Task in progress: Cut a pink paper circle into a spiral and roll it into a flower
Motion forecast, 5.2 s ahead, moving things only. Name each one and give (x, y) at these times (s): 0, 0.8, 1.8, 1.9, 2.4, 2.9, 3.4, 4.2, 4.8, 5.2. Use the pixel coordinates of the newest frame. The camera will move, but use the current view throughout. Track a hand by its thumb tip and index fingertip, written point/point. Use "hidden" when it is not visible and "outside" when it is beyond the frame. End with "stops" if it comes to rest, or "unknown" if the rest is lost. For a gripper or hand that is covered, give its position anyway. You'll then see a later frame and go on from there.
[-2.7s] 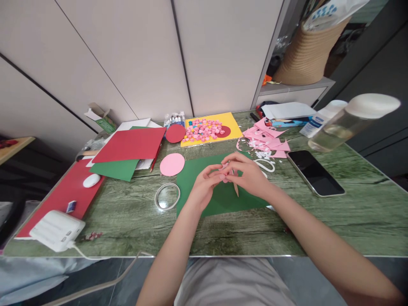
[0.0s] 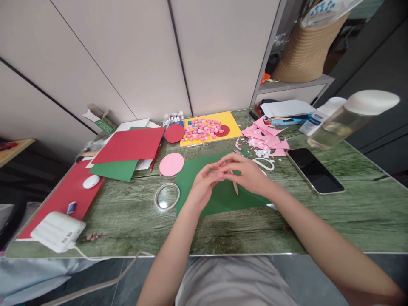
right hand: (223, 175)/(219, 177) (224, 175)/(223, 176) (225, 175)/(227, 178) (224, 175)/(224, 176) (224, 174)/(219, 176) (224, 175)/(228, 177) (224, 175)/(220, 177) (224, 175)/(226, 176) (225, 174)/(223, 178) (225, 174)/(228, 175)

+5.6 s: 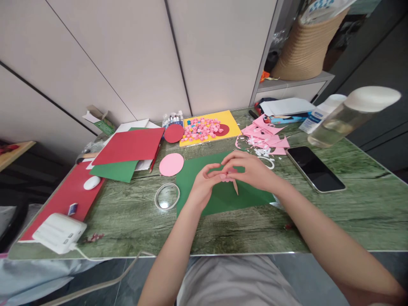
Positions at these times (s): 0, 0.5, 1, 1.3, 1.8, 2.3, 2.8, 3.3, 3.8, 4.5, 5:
left hand: (226, 175)/(221, 166) (227, 176)/(224, 167) (229, 178)/(226, 169) (230, 181)/(227, 170) (233, 185)/(231, 172) (230, 181)/(228, 171) (228, 179)/(226, 169) (225, 175)/(223, 168) (224, 174)/(222, 167) (229, 178)/(229, 171) (225, 177)/(224, 168)
right hand: (226, 174)/(224, 176) (225, 176)/(226, 178) (225, 178)/(230, 181) (226, 180)/(232, 182) (228, 184)/(233, 186) (228, 181)/(227, 183) (229, 181)/(225, 180) (226, 177)/(220, 178) (225, 176)/(220, 178) (226, 183)/(229, 181) (226, 180)/(222, 182)

